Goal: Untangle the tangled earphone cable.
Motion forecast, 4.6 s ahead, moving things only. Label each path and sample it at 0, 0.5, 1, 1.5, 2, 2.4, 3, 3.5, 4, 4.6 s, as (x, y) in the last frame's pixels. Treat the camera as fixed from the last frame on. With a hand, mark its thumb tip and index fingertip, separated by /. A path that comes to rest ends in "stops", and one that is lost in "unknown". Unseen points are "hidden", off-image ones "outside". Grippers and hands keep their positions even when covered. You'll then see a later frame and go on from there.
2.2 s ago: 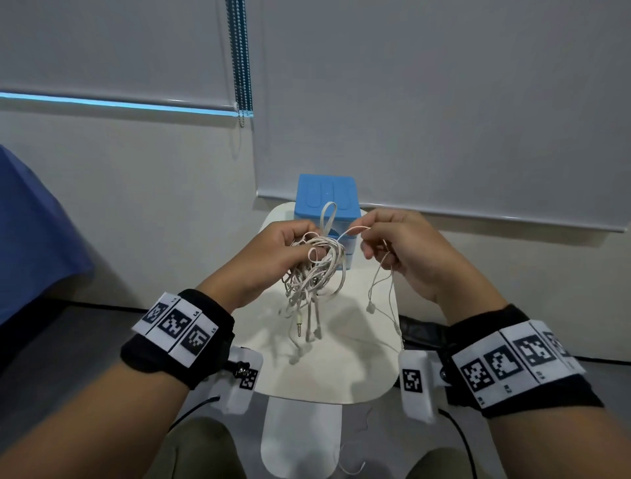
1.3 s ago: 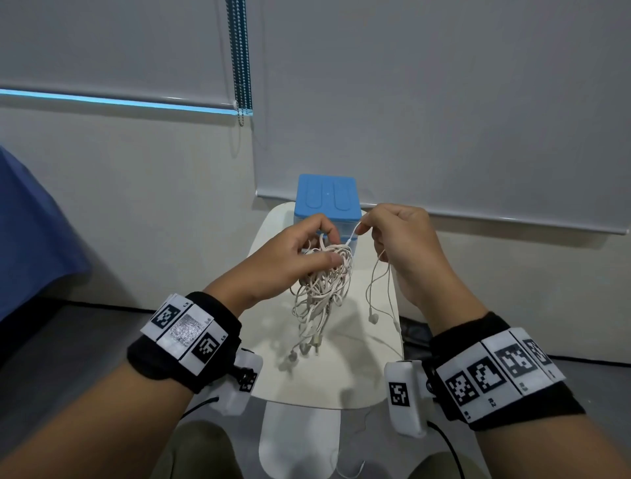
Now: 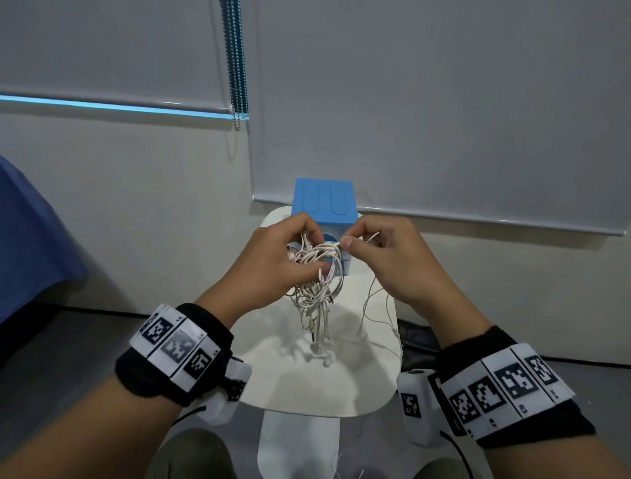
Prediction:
tangled bundle of white earphones: (317, 277) (322, 278) (300, 334) (314, 331) stops
single white earphone cable: (373, 252) (378, 239) (369, 264) (355, 263) (353, 238) (381, 216) (388, 204) (347, 212) (408, 241) (361, 244)
left hand: (329, 266)/(318, 246) (329, 256)/(322, 248) (309, 317)/(324, 285) (341, 264)/(350, 265) (320, 259)/(319, 253) (295, 253)/(306, 259) (305, 179)/(308, 218) (397, 298)/(393, 262) (317, 261)/(315, 302) (335, 191)/(348, 223)
right hand: (343, 239)/(347, 251) (348, 226)/(348, 232) (343, 243)/(349, 251) (326, 237)/(329, 241) (372, 220)/(370, 258) (383, 224)/(397, 243) (428, 217)/(415, 202) (376, 117)/(361, 166) (466, 186)/(461, 183) (407, 269)/(391, 232)

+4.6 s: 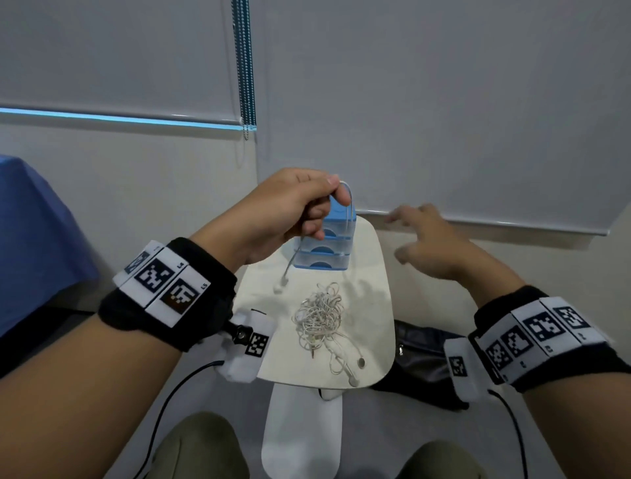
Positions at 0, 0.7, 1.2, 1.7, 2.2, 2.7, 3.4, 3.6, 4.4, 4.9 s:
tangled bundle of white earphones: (318, 317) (318, 317) (318, 317) (318, 317) (318, 317) (321, 316) (305, 294) (304, 292) (302, 293) (312, 287)
single white earphone cable: (349, 198) (314, 221) (313, 256) (319, 259) (318, 260) (328, 270) stops
left hand: (333, 180)/(344, 205) (274, 228)/(277, 213) (284, 268)/(288, 264) (304, 249)/(286, 259) (295, 255)/(280, 262) (338, 297)/(314, 291) (298, 290)/(303, 282) (297, 289)/(303, 278) (289, 298)/(296, 273) (304, 295)/(309, 270)
right hand: (397, 252)/(383, 222) (340, 237)/(350, 250) (335, 270)/(331, 269) (346, 265)/(351, 262) (339, 279)/(346, 264) (359, 306)/(361, 310) (351, 319)/(356, 319) (349, 312)/(347, 311) (332, 295)/(334, 302) (332, 297)/(336, 295)

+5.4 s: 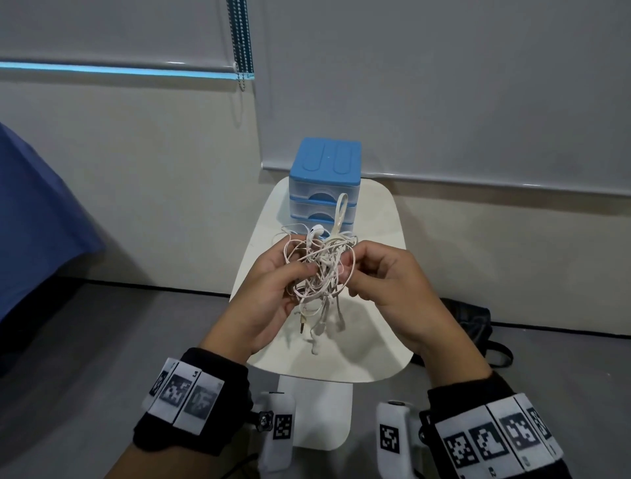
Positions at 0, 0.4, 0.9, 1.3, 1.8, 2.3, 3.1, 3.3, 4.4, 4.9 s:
tangled bundle of white earphones: (323, 265) (328, 267) (316, 267) (315, 270) (323, 272) (324, 271) (323, 287) (332, 302) (348, 312) (348, 317)
left hand: (315, 269)/(324, 244) (330, 267)/(332, 241) (304, 250)/(316, 244) (294, 261)/(315, 253) (324, 277)/(317, 244) (332, 281)/(326, 240) (320, 284)/(314, 261) (324, 270)/(333, 274) (341, 303)/(348, 298) (346, 296)/(340, 300)
right hand: (337, 273)/(341, 273) (349, 271)/(351, 268) (365, 268)/(359, 250) (313, 301)/(335, 276) (324, 282)/(330, 291) (332, 284)/(335, 290) (365, 270)/(365, 282) (351, 298)/(361, 312) (361, 308)/(361, 309) (356, 307)/(355, 306)

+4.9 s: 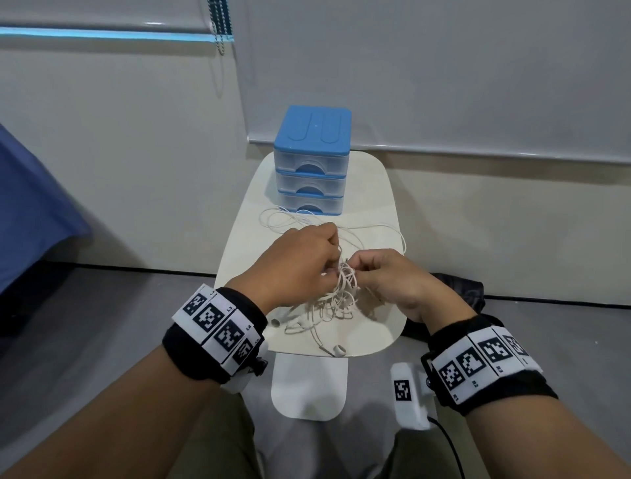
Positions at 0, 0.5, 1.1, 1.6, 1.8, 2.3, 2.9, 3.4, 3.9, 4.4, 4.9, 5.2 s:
tangled bundle of white earphones: (338, 293) (335, 291) (326, 290) (337, 295) (342, 297) (342, 309) (335, 306) (335, 304) (329, 297) (332, 292) (334, 299) (330, 294)
left hand: (335, 271)/(328, 275) (331, 265)/(330, 267) (329, 248)/(323, 259) (314, 261)/(314, 262) (322, 274)/(320, 277) (322, 308)/(329, 294) (325, 277)/(320, 270) (323, 267)/(333, 266) (324, 260)/(319, 247) (302, 262)/(309, 250) (321, 274)/(313, 270) (310, 262)/(307, 263)
right hand: (345, 282)/(344, 281) (330, 250)/(326, 232) (339, 252)/(333, 252) (359, 237)/(364, 249) (354, 249)/(359, 259) (345, 275)/(353, 285) (346, 278)/(348, 284) (350, 266)/(350, 273) (330, 279)/(337, 271) (342, 251)/(347, 257) (342, 249)/(347, 253) (347, 250)/(351, 256)

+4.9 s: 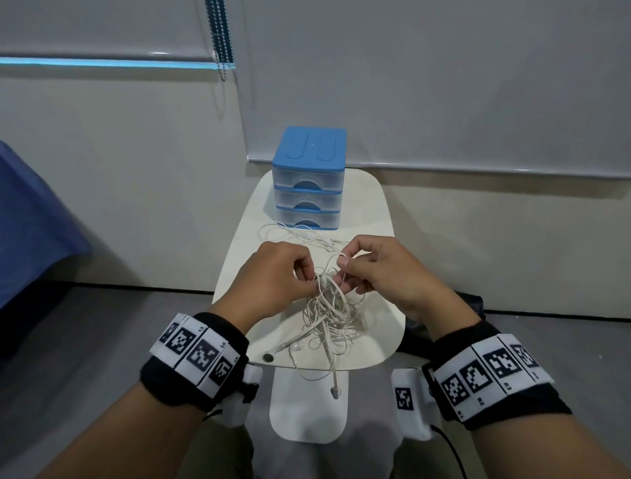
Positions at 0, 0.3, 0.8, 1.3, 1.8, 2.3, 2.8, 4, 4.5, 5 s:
tangled bundle of white earphones: (331, 311) (327, 307) (316, 303) (321, 305) (319, 304) (324, 309) (328, 305) (315, 278) (320, 291) (311, 268)
left hand: (318, 287)/(310, 283) (308, 275)/(304, 276) (313, 265)/(311, 264) (319, 272)/(315, 274) (319, 264)/(314, 264) (327, 265)/(323, 264) (331, 276)/(318, 272) (319, 256)/(312, 252) (301, 299)/(314, 268) (308, 256)/(308, 217)
right hand: (338, 261)/(343, 266) (343, 262)/(348, 268) (339, 262)/(343, 270) (347, 262)/(351, 271) (328, 270)/(328, 259) (332, 251)/(337, 260) (344, 216)/(355, 232) (375, 184)/(379, 191) (385, 182)/(380, 189) (371, 132)/(366, 141)

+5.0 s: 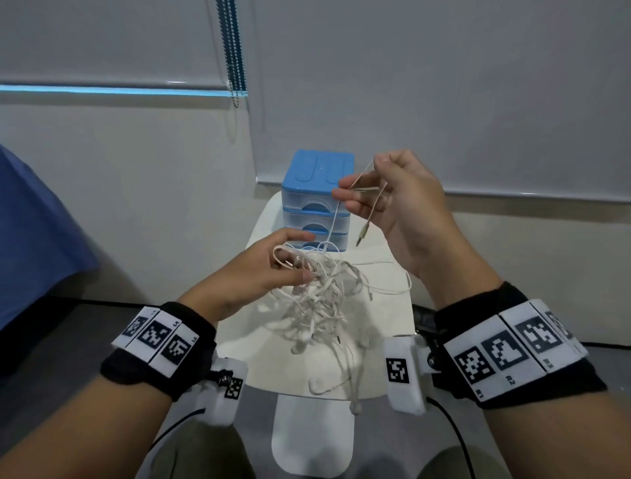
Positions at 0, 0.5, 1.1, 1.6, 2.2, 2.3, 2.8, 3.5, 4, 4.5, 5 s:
tangled bundle of white earphones: (320, 291) (316, 301) (315, 307) (318, 314) (319, 310) (317, 309) (307, 315) (314, 314) (320, 314) stops
left hand: (317, 279)/(317, 240) (327, 281)/(316, 280) (323, 274)/(304, 283) (333, 272)/(321, 274) (332, 267)/(328, 278) (328, 266)/(320, 279) (322, 273)/(316, 282) (326, 276)/(325, 252) (333, 285)/(336, 249) (331, 279)/(339, 247) (326, 274)/(335, 252)
right hand: (381, 158)/(376, 167) (373, 201)/(385, 198) (362, 253)/(361, 240) (328, 275)/(331, 272) (332, 258)/(335, 266) (330, 254)/(334, 263) (379, 187)/(397, 181) (351, 298)/(354, 272) (339, 281)/(341, 298) (337, 276)/(348, 282) (338, 290)/(344, 279)

